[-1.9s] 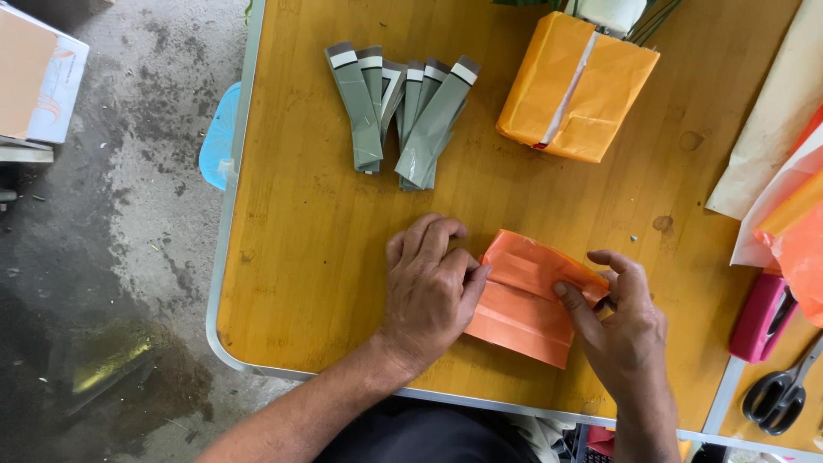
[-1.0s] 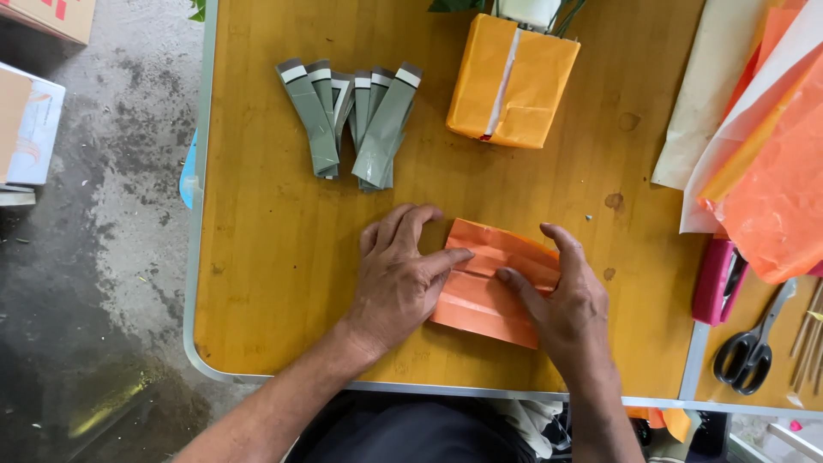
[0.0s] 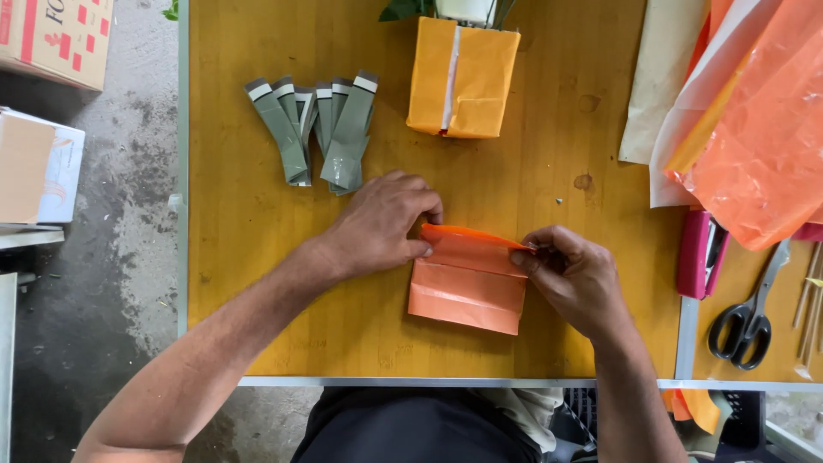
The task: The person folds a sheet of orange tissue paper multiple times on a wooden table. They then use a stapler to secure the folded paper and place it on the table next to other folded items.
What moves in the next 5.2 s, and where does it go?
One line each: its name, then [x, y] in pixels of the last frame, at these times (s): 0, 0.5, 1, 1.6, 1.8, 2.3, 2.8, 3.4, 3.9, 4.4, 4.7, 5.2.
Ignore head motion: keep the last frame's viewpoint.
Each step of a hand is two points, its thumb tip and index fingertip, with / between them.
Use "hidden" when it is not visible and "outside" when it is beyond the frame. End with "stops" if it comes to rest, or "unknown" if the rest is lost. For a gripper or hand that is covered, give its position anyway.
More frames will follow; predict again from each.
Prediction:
small pleated orange tissue paper: [471, 279] [466, 285] [463, 284] [459, 288] [458, 289] [453, 290] [458, 299] [505, 282] [490, 272] [488, 265] stops
left hand: [426, 257]/[430, 227] [423, 251]/[423, 247] [418, 247]/[418, 249] [432, 248]/[419, 249] [435, 247]/[423, 244] [438, 253]/[426, 232] [429, 267]/[428, 253] [459, 301]/[458, 306] [444, 289]/[447, 282] [447, 260]/[449, 257] stops
right hand: [514, 259]/[524, 250] [526, 266]/[518, 267] [526, 269]/[515, 269] [511, 261]/[518, 272] [487, 249]/[502, 241] [501, 288]/[479, 272] [501, 292]/[486, 281] [538, 311]/[520, 311] [515, 302]/[510, 293] [518, 275]/[519, 265] stops

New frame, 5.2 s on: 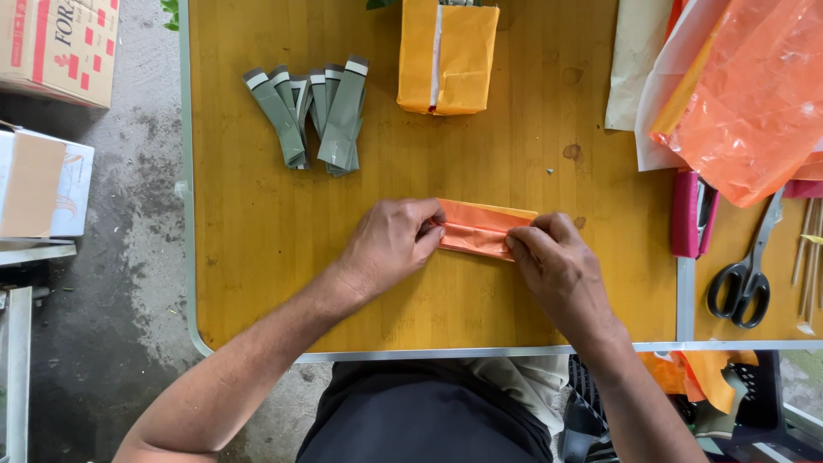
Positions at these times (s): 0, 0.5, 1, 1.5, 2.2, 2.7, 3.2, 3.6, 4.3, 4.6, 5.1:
small pleated orange tissue paper: [481, 229] [477, 225] [477, 227] [495, 281] [476, 263] [473, 265] [477, 266] [478, 266] [474, 263] [464, 267] [500, 278]
left hand: [441, 231]/[441, 230] [448, 235]/[444, 238] [456, 254]/[448, 242] [461, 256]/[472, 258] [437, 253]/[446, 255] [435, 254]/[442, 258] [451, 273]/[444, 264] [454, 276]/[443, 266] [452, 268]/[445, 254] [458, 273]/[455, 260] [471, 258]/[469, 254]
right hand: [511, 241]/[511, 238] [492, 261]/[477, 247] [493, 252]/[488, 248] [531, 283]/[519, 258] [521, 270]/[506, 266] [505, 283]/[499, 268] [513, 285]/[506, 274] [504, 283]/[505, 275] [487, 273]/[493, 239] [475, 266]/[476, 264] [536, 276]/[528, 284]

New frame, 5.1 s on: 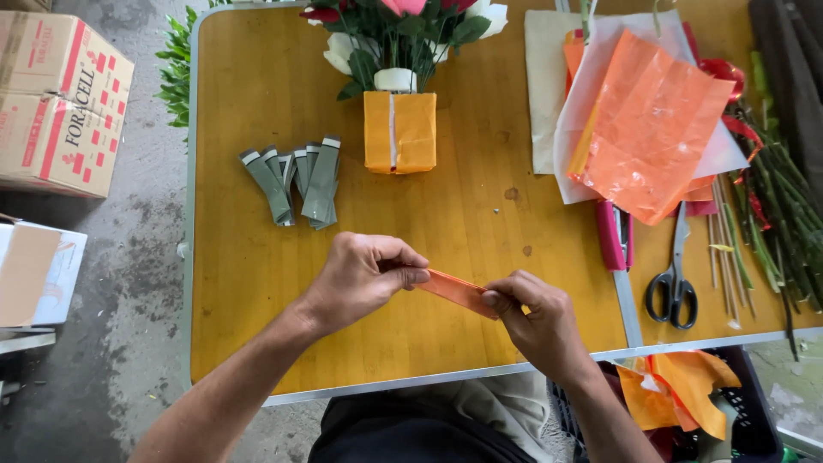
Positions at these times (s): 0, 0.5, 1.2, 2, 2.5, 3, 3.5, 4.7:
small pleated orange tissue paper: [457, 292] [456, 136] [437, 113] [462, 90] [471, 74] [448, 119] [476, 124] [470, 145]
left hand: [429, 276]/[427, 272] [406, 62]/[406, 53] [436, 97]/[475, 93] [459, 116]/[480, 140] [463, 112]/[494, 101] [447, 87]/[470, 110] [470, 103]/[496, 88] [452, 119]/[460, 70]
right hand: [488, 290]/[483, 298] [505, 173]/[498, 170] [429, 191]/[431, 181] [467, 29]/outside [490, 6]/outside [464, 40]/outside [495, 101]/[503, 95] [490, 98]/[497, 110]

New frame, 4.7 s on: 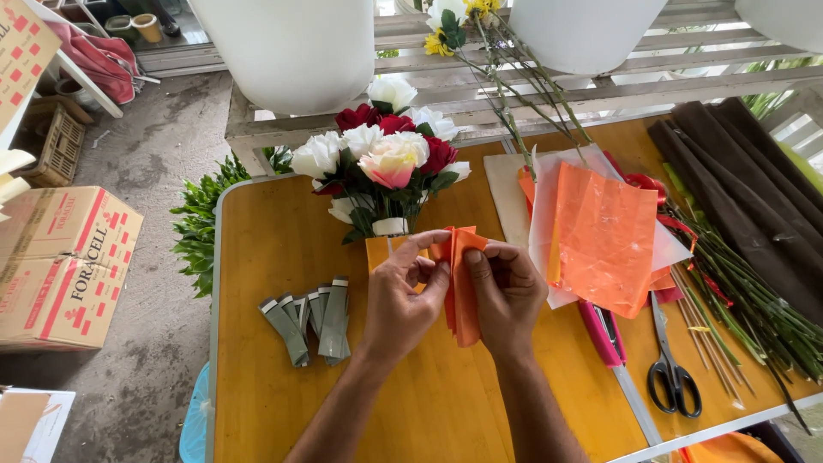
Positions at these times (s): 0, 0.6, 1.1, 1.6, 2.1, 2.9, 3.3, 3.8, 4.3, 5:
small pleated orange tissue paper: [463, 286] [451, 290] [448, 289] [446, 304] [454, 302] [459, 303] [463, 301] [462, 294] [452, 292] [454, 291]
left hand: [445, 268]/[446, 233] [429, 243]/[440, 248] [438, 253]/[439, 249] [448, 260]/[452, 257] [456, 260]/[461, 241] [457, 266]/[462, 282] [457, 262]/[471, 274] [461, 260]/[473, 273] [454, 260]/[461, 274] [456, 254]/[465, 268]
right hand: [472, 249]/[478, 256] [464, 257]/[468, 265] [453, 261]/[457, 265] [456, 268]/[460, 243] [468, 255]/[473, 251] [465, 251]/[472, 242] [472, 254]/[487, 244] [486, 247]/[488, 254] [480, 252]/[479, 238] [476, 248]/[481, 240]

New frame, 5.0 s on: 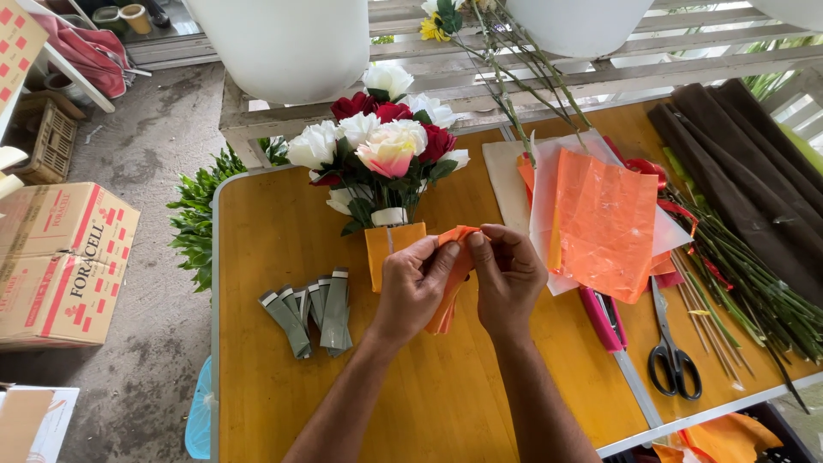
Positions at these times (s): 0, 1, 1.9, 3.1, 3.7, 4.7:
small pleated orange tissue paper: [454, 279] [459, 284] [460, 273] [461, 282] [429, 250] [453, 256]
left hand: [455, 242]/[464, 255] [461, 251]/[468, 266] [459, 247]/[456, 269] [463, 256]/[462, 272] [417, 235]/[423, 249] [436, 246]/[403, 203]
right hand: [475, 235]/[480, 227] [496, 234]/[494, 244] [529, 239]/[516, 214] [496, 231]/[488, 228] [430, 280]/[459, 239] [436, 306]/[447, 291]

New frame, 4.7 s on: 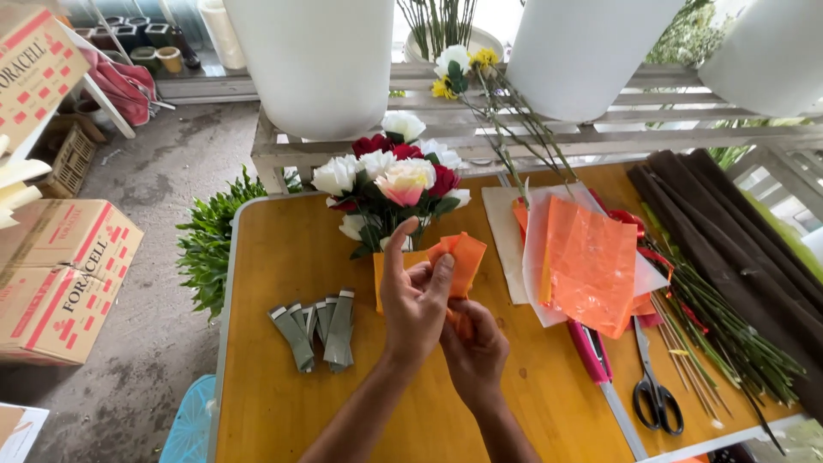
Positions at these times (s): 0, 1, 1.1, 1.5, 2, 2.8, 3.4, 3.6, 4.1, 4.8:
small pleated orange tissue paper: [459, 274] [466, 289] [468, 292] [479, 296] [476, 302] [504, 289] [490, 290] [484, 296] [479, 308] [473, 303]
left hand: [447, 260]/[420, 224] [469, 276]/[429, 222] [470, 276]/[429, 222] [486, 291]/[453, 224] [484, 295]/[455, 227] [508, 300]/[513, 315] [478, 317]/[487, 311] [488, 292]/[491, 296] [488, 305]/[486, 307] [484, 300]/[478, 302]
right hand: [440, 321]/[450, 308] [473, 341]/[471, 342] [486, 342]/[495, 321] [494, 263]/[536, 213] [477, 275]/[513, 221] [526, 253]/[560, 228] [508, 262]/[543, 236] [495, 269]/[535, 236] [517, 265]/[534, 241] [523, 265]/[522, 244]

